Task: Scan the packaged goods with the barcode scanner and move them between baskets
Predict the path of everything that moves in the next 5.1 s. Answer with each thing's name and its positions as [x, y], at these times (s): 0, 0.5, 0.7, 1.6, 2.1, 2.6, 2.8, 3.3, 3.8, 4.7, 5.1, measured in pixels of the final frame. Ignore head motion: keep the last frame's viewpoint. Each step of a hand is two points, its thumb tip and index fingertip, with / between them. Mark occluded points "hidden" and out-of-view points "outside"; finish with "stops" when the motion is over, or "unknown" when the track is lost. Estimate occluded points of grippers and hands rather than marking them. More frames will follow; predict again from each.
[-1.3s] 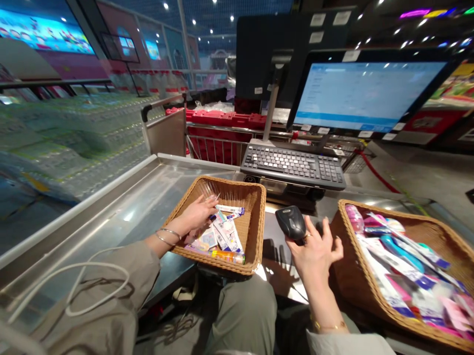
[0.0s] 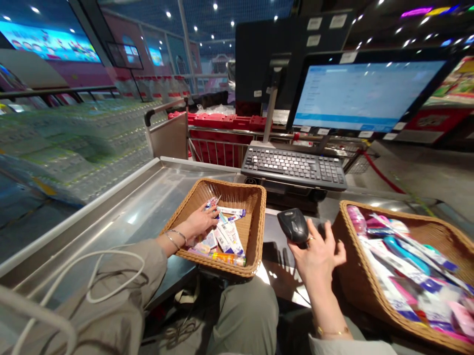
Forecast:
flat white and red box: hidden [215, 231] [216, 233] [234, 224] [237, 217] [242, 201] [246, 196] [257, 192] [272, 192] [278, 193] [279, 192]
left hand: [206, 231]/[215, 226] [214, 221]/[213, 219] [222, 217]/[219, 214] [231, 236]/[232, 218] [234, 226]/[238, 208] [235, 209]/[241, 194] [238, 203]/[244, 190] [251, 201]/[255, 186] [266, 202]/[271, 185] [270, 203]/[276, 185] [273, 204]/[277, 184]
right hand: [292, 235]/[297, 234] [293, 235]/[295, 234] [292, 235]/[294, 234] [289, 234]/[292, 233] [291, 235]/[292, 231] [292, 234]/[293, 229] [292, 235]/[294, 230] [295, 237]/[296, 230] [295, 238]/[297, 233] [301, 240]/[300, 232] [301, 240]/[300, 231]

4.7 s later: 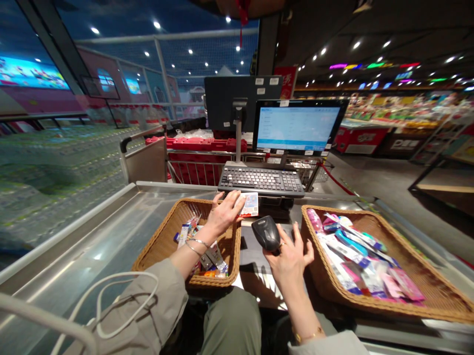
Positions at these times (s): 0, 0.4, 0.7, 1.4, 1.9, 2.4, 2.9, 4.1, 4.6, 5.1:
black handheld barcode scanner: [266, 234] [267, 234] [268, 234] [293, 236] [324, 240] [372, 253] [426, 276] [370, 251] [305, 233] [281, 228]
flat white and red box: [249, 205] [249, 204] [250, 204] [268, 205] [295, 209] [325, 222] [345, 235] hidden [374, 255] [374, 255]
left hand: [244, 215]/[246, 199] [246, 216]/[247, 198] [246, 214]/[247, 198] [265, 218]/[265, 199] [294, 226]/[292, 202] [325, 239]/[325, 215] [342, 253]/[347, 229] [303, 234]/[306, 227] [256, 231]/[258, 219] [218, 227]/[222, 219]
right hand: [270, 243]/[269, 237] [270, 244]/[269, 236] [269, 245]/[271, 237] [295, 245]/[296, 240] [322, 249]/[326, 239] [362, 261]/[373, 256] [408, 279]/[414, 288] [360, 260]/[366, 259] [301, 243]/[306, 237] [279, 239]/[283, 236]

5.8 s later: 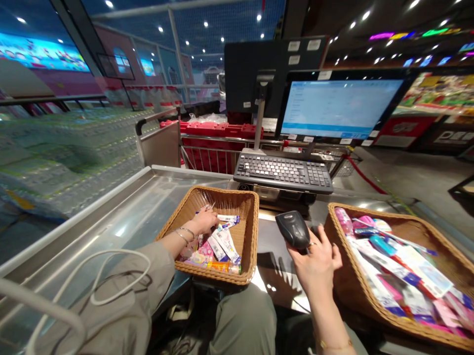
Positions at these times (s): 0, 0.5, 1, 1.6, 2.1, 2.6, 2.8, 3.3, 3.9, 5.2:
slim white and blue toothbrush pack: [226, 242] [222, 228] [216, 231] [224, 231] [224, 229] [223, 225] [221, 224] [221, 221] [235, 202] [270, 204]
left hand: [210, 234]/[215, 228] [211, 217]/[213, 215] [225, 223]/[231, 218] [226, 243]/[221, 227] [222, 242]/[220, 230] [221, 228]/[222, 221] [219, 227]/[221, 220] [213, 221]/[214, 220] [230, 205]/[232, 198] [263, 206]/[264, 198]
right hand: [292, 240]/[295, 236] [286, 237]/[290, 232] [287, 237]/[290, 233] [286, 238]/[289, 235] [289, 240]/[291, 237] [293, 243]/[294, 237] [291, 243]/[292, 239] [289, 244]/[291, 238] [285, 245]/[290, 244] [291, 248]/[293, 243]

